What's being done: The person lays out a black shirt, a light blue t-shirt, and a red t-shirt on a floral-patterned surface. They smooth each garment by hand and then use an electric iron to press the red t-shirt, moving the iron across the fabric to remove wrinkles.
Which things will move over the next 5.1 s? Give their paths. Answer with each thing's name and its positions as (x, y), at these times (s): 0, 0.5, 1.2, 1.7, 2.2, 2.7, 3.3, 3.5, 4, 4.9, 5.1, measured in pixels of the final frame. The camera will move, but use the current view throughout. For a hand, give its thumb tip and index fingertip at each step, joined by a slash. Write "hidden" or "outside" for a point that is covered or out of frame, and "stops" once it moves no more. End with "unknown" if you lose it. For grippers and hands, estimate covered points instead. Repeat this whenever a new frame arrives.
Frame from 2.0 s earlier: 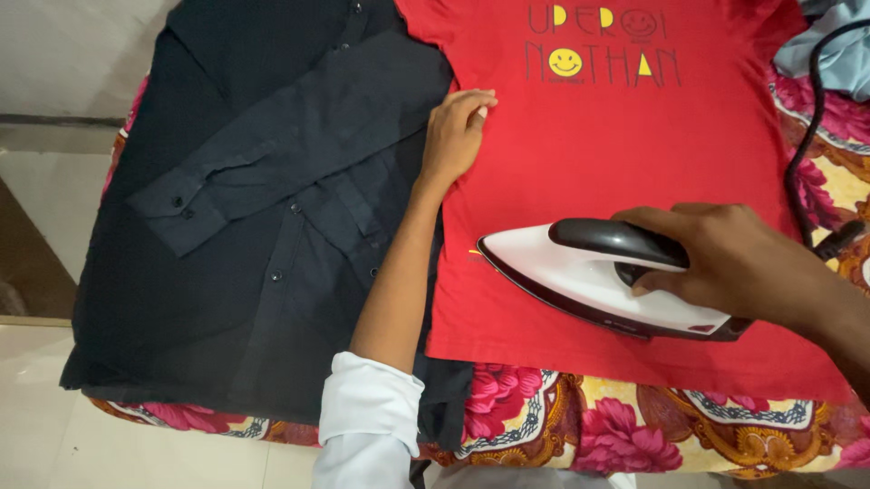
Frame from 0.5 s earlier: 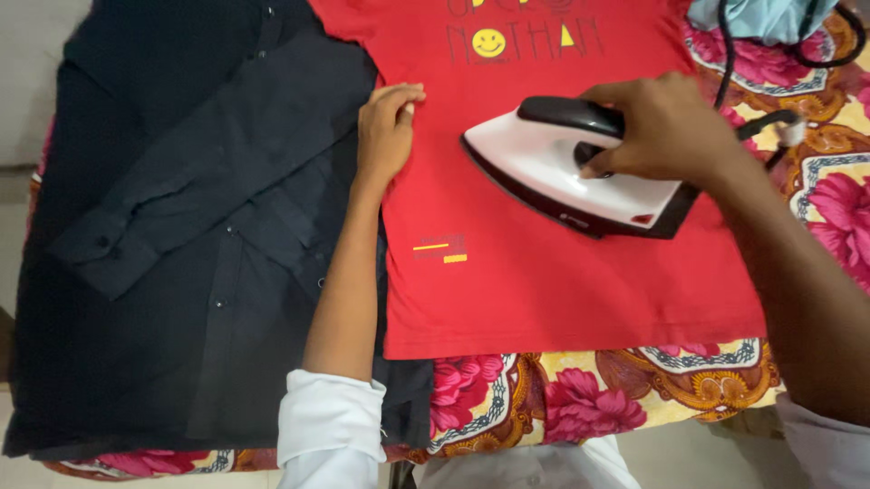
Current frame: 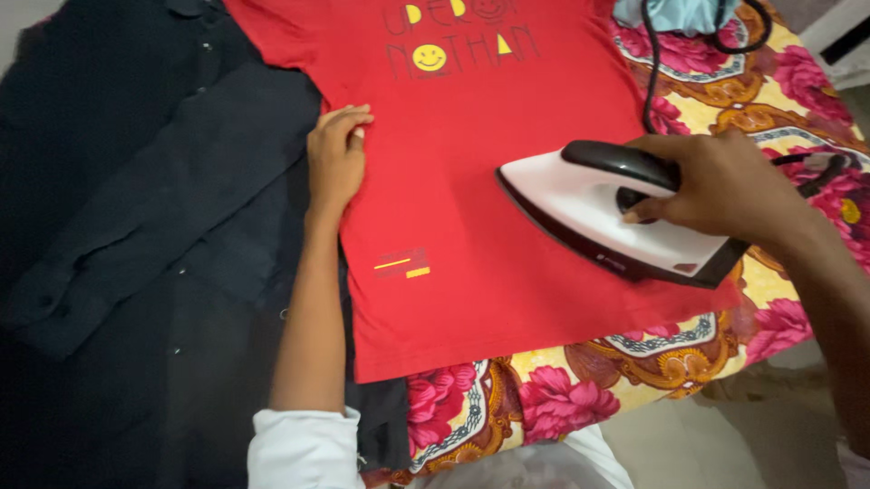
white and black electric iron: (620, 212) (604, 155) (702, 240) (644, 126) (660, 223) (639, 180) (617, 99) (631, 128) (672, 219) (603, 80) (618, 120)
left hand: (359, 131)/(367, 120) (366, 136)/(372, 122) (522, 137)/(516, 113) (518, 134)/(511, 112) (517, 130)/(512, 109) (515, 130)/(509, 111) (515, 128)/(508, 111) (515, 130)/(509, 111) (513, 131)/(508, 111) stops
right hand: (627, 221)/(628, 156) (609, 159)/(617, 93) (713, 223)/(755, 178) (640, 104)/(688, 74) (668, 216)/(707, 175) (640, 165)/(680, 124) (615, 79)/(648, 46) (631, 105)/(667, 74) (685, 192)/(719, 171) (605, 50)/(636, 27) (624, 99)/(654, 63)

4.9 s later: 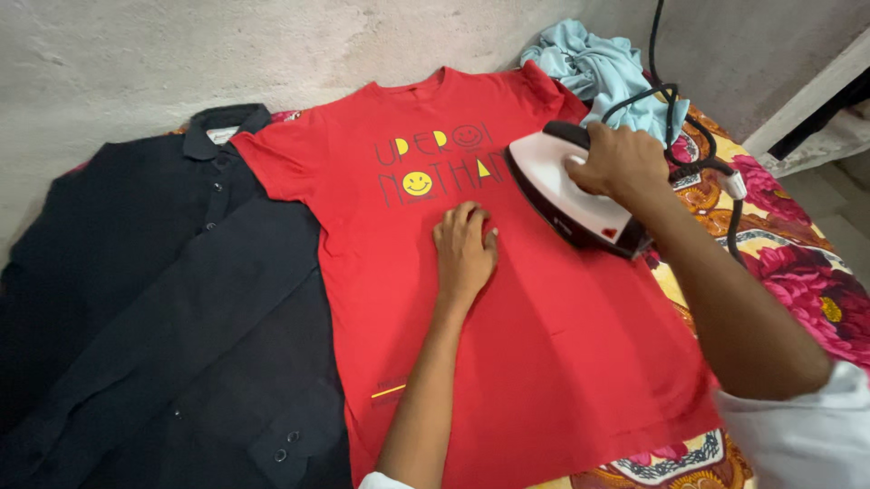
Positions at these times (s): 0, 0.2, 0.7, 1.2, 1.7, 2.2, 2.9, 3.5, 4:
white and black electric iron: (574, 187) (593, 224) (610, 259) (561, 173) (527, 143) (500, 264) (453, 201) (507, 233) (440, 175)
left hand: (493, 232)/(485, 214) (493, 231)/(485, 214) (492, 231)/(484, 214) (490, 231)/(482, 215) (480, 225)/(477, 208) (377, 204)/(369, 190) (346, 209)/(339, 196) (351, 209)/(335, 190) (367, 206)/(338, 187)
right hand: (572, 165)/(596, 145) (595, 207)/(617, 175) (611, 242)/(634, 208) (561, 154)/(581, 133) (522, 126)/(539, 98) (494, 247)/(511, 212) (470, 184)/(466, 163) (494, 213)/(527, 186) (417, 147)/(453, 129)

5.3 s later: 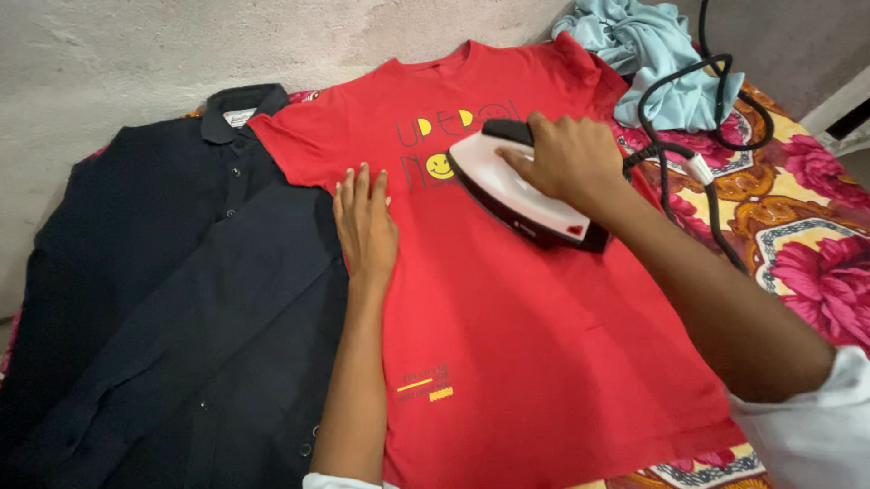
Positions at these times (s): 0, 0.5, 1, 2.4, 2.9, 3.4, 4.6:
white and black electric iron: (523, 183) (503, 120) (512, 199) (473, 167) (548, 185) (536, 108) (526, 103)
left hand: (385, 199)/(379, 172) (399, 205)/(390, 179) (394, 197)/(371, 168) (403, 197)/(366, 172) (432, 203)/(418, 167) (470, 170)/(450, 145) (477, 167)/(454, 140)
right hand: (501, 156)/(542, 134) (480, 90)/(519, 72) (490, 169)/(526, 144) (444, 137)/(480, 114) (524, 148)/(547, 100) (517, 75)/(512, 35) (528, 73)/(487, 36)

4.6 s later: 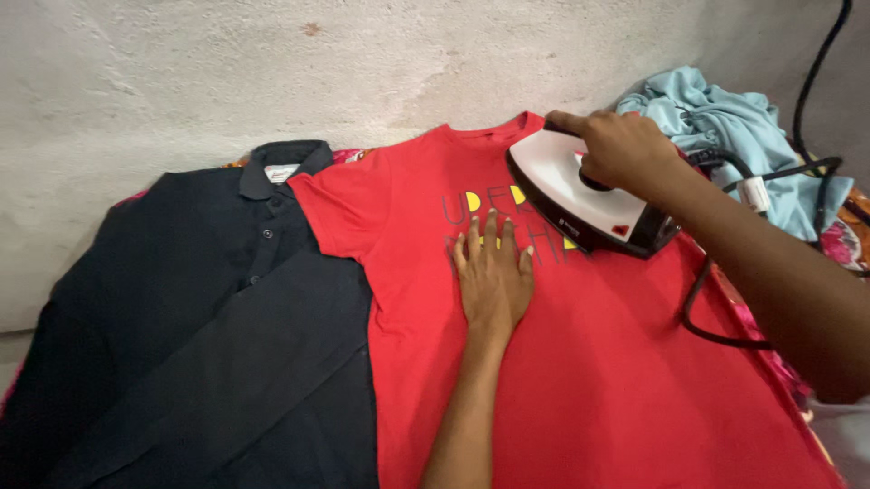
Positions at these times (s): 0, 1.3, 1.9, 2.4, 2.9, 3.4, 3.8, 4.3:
white and black electric iron: (590, 187) (600, 179) (608, 165) (641, 186) (641, 187) (634, 157) (636, 223) (573, 268)
left hand: (528, 251)/(505, 218) (528, 250)/(504, 219) (529, 250)/(505, 220) (523, 250)/(501, 219) (523, 251)/(501, 219) (523, 249)/(498, 218) (512, 243)/(494, 217) (375, 221)/(350, 206)
right hand: (596, 158)/(553, 115) (609, 151)/(579, 104) (617, 141)/(590, 96) (652, 158)/(627, 111) (653, 157)/(637, 114) (649, 127)/(628, 88) (647, 199)/(617, 140) (577, 233)/(531, 185)

